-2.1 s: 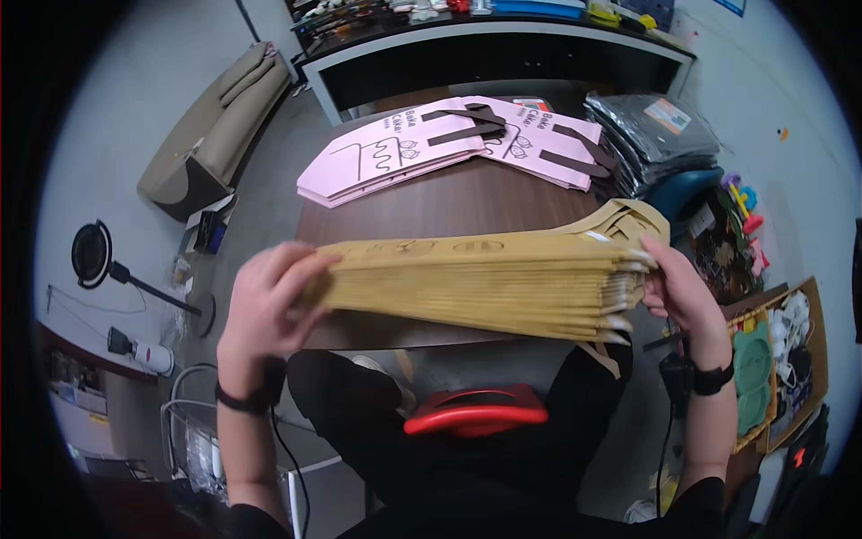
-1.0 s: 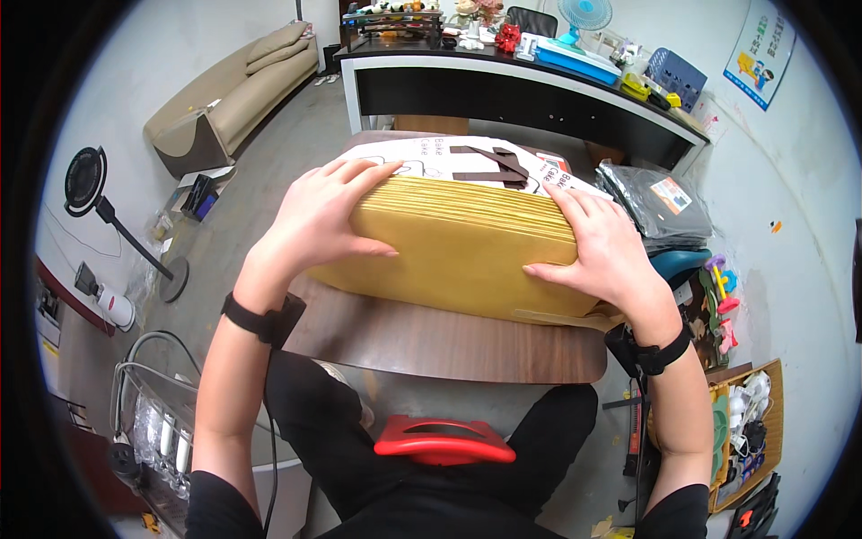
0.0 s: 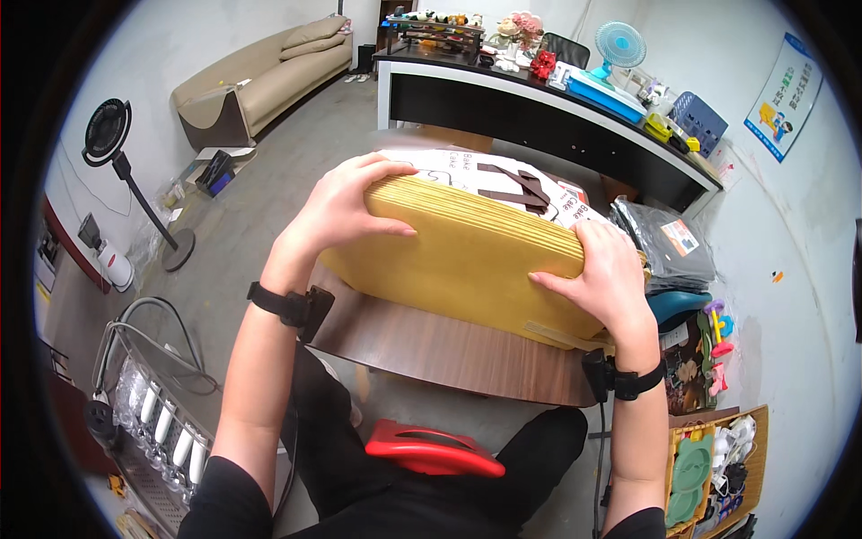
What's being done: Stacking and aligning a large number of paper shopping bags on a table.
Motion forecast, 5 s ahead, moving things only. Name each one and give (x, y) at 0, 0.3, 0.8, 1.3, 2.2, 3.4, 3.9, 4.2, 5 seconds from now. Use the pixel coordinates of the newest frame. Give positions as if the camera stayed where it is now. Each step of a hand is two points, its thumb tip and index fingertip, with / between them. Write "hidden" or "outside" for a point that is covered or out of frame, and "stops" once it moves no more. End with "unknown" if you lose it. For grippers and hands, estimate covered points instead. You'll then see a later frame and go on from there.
stack of yellow paper bags: (461, 261) (461, 260) (468, 264) (466, 264) (481, 269) (476, 277) (481, 283) (481, 290) (489, 285)
left hand: (385, 233)/(391, 173) (386, 233)/(386, 175) (387, 226)/(386, 176) (387, 228)/(385, 179) (398, 233)/(396, 182) (422, 252)/(417, 195) (494, 283)/(489, 231) (498, 269)/(488, 220) (493, 259)/(486, 215)
right hand: (522, 273)/(552, 226) (523, 272)/(556, 232) (514, 267)/(549, 231) (513, 268)/(547, 237) (533, 268)/(568, 251) (545, 273)/(580, 248) (549, 273)/(579, 248) (554, 267)/(587, 213) (510, 284)/(532, 242)

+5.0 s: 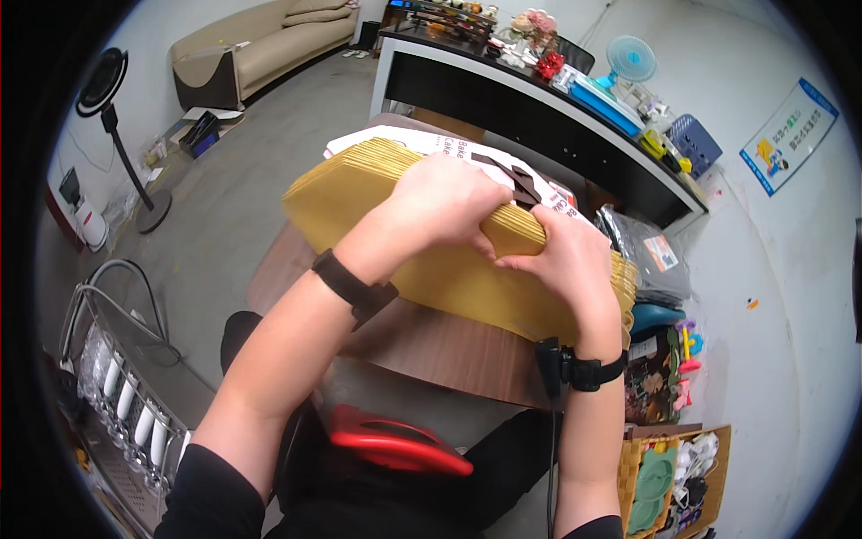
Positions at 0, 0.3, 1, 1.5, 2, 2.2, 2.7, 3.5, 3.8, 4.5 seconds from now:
stack of yellow paper bags: (451, 267) (449, 270) (475, 273) (466, 268) (465, 277) (471, 280) (461, 280) (472, 272) (476, 273) (459, 290)
left hand: (458, 240)/(457, 193) (453, 239)/(453, 194) (455, 243)/(447, 191) (443, 233)/(441, 183) (444, 240)/(435, 191) (453, 244)/(443, 192) (488, 248)/(478, 187) (396, 249)/(416, 184) (387, 250)/(401, 192) (364, 306)/(371, 300)
right hand: (474, 268)/(503, 226) (476, 272)/(499, 232) (482, 247)/(504, 222) (479, 230)/(498, 206) (481, 261)/(504, 234) (494, 269)/(517, 242) (515, 274)/(550, 239) (559, 296)/(588, 261) (566, 308)/(587, 272) (529, 357)/(541, 344)

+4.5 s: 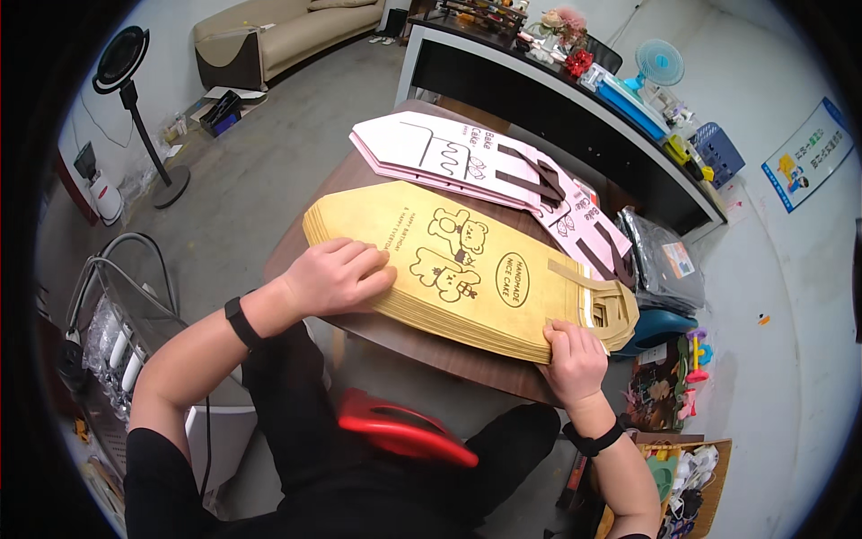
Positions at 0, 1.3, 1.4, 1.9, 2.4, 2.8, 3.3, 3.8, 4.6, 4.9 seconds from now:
stack of yellow paper bags: (465, 269) (456, 283) (459, 280) (453, 284) stops
pink Bake Cake bags: (455, 156) (455, 156) (455, 156) (455, 156) (459, 164) (467, 120) (442, 270) (441, 270) (476, 279) (474, 276)
left hand: (366, 278)/(374, 272) (352, 335)/(382, 288) (370, 342)/(398, 295) (415, 347)/(420, 310) (415, 374)/(420, 340) (416, 358)/(426, 321) (378, 367)/(393, 352) (359, 315)/(376, 290) (322, 304)/(349, 284) (332, 306)/(363, 274)
right hand: (533, 346)/(545, 332) (548, 341)/(563, 299) (543, 297)/(555, 263) (488, 215)/(486, 182) (518, 206)/(506, 195) (576, 173)/(558, 138) (510, 358)/(492, 318) (497, 358)/(486, 322) (529, 363)/(551, 325) (529, 361)/(540, 328)

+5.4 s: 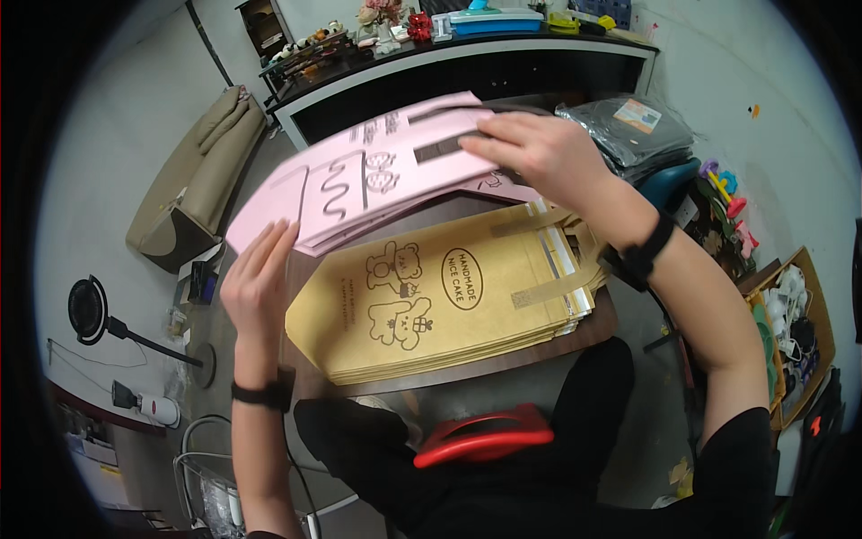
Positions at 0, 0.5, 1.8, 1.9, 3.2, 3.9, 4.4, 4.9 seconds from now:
stack of yellow paper bags: (438, 296) (438, 296) (429, 294) (428, 296) (416, 292) (415, 294) (234, 490) outside
pink Bake Cake bags: (364, 172) (387, 204) stops
left hand: (276, 251)/(286, 230) (299, 335)/(282, 305) (337, 359)/(348, 327) (335, 357)/(346, 327) (332, 314)/(297, 248) (354, 337)/(302, 284) outside outside
right hand: (505, 181)/(481, 167) (543, 310)/(523, 262) (544, 320)/(509, 285) (545, 321)/(511, 287) (498, 264)/(498, 204) (540, 241)/(536, 197) (248, 439)/(224, 433) outside

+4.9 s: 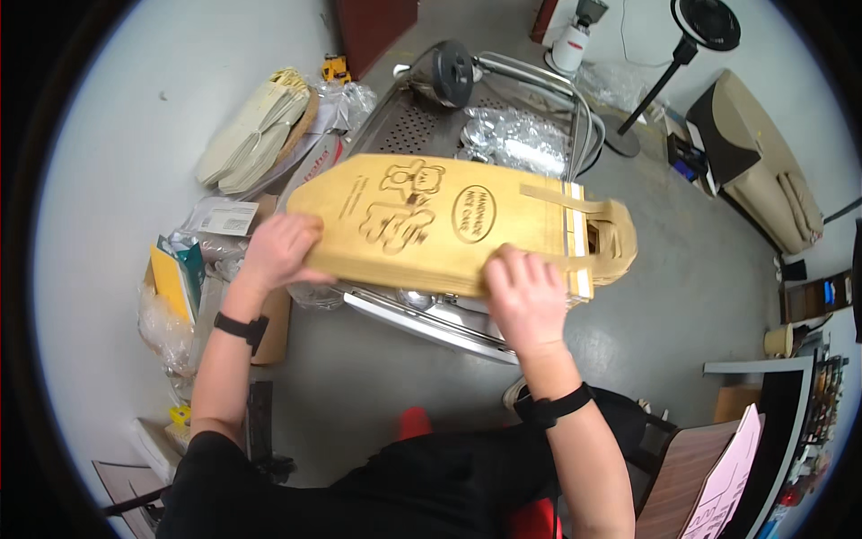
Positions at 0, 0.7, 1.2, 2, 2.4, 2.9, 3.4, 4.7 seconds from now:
stack of yellow paper bags: (451, 222) (610, 369) stops
pink Bake Cake bags: (721, 492) (721, 492) (721, 492) (695, 497) outside (648, 530) (638, 525) hidden
pink Bake Cake bags: (736, 482) (736, 482) (736, 482) (736, 482) (736, 482) (736, 482) (722, 475) (655, 532)
left hand: (312, 257)/(307, 235) (479, 357)/(468, 342) (645, 501)/(659, 502) (687, 455)/(692, 470) (662, 485)/(665, 503) (613, 495)/(636, 496) (595, 511)/(624, 512) (618, 497)/(636, 498)
right hand: (441, 262)/(453, 235) (531, 433)/(547, 423) outside (652, 533)/(659, 528) outside outside (679, 515)/(701, 504) outside

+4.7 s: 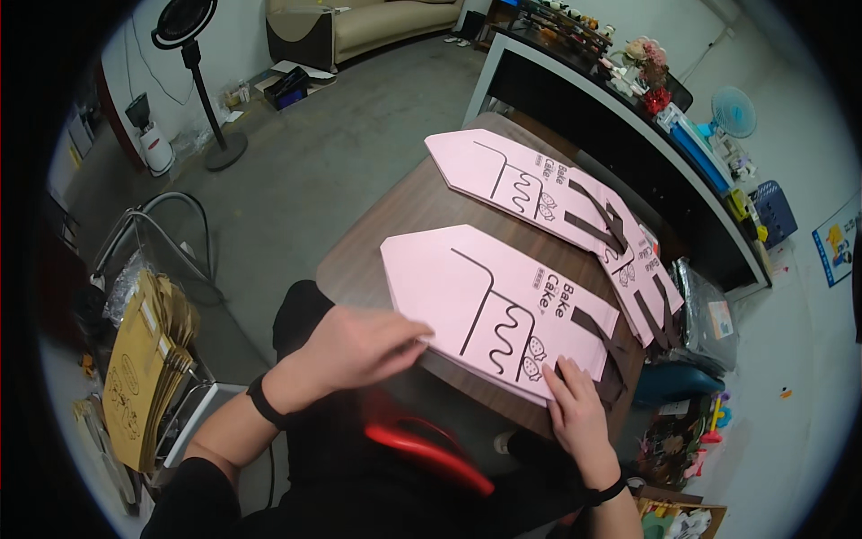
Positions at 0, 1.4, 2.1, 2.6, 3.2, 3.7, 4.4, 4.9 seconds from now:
pink Bake Cake bags: (501, 317) (516, 299) (545, 257) (534, 293) (495, 326) stops
left hand: (403, 353)/(418, 332) (387, 246)/(420, 243) (432, 215)/(461, 178) (395, 251)/(418, 247) (392, 340)/(423, 321) (392, 354)/(423, 322) (407, 380)/(433, 332) (412, 400)/(437, 341)
right hand: (543, 399)/(540, 367) (551, 364)/(562, 340) (606, 359)/(614, 343) (556, 388)/(561, 378) (500, 415)/(517, 391) (515, 417)/(527, 386) (535, 271)/(542, 242) (536, 241)/(534, 230)

